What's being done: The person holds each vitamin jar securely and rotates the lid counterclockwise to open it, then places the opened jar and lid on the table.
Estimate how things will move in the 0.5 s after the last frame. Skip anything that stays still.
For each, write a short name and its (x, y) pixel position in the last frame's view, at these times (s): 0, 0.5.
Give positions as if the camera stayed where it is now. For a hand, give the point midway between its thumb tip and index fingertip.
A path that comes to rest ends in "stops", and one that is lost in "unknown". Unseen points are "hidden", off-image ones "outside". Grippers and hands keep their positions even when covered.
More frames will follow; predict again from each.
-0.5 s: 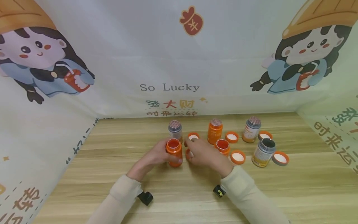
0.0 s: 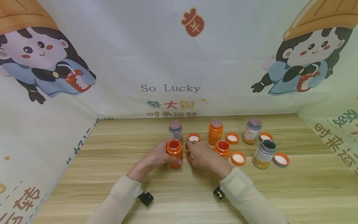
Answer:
left hand: (177, 149) (164, 154)

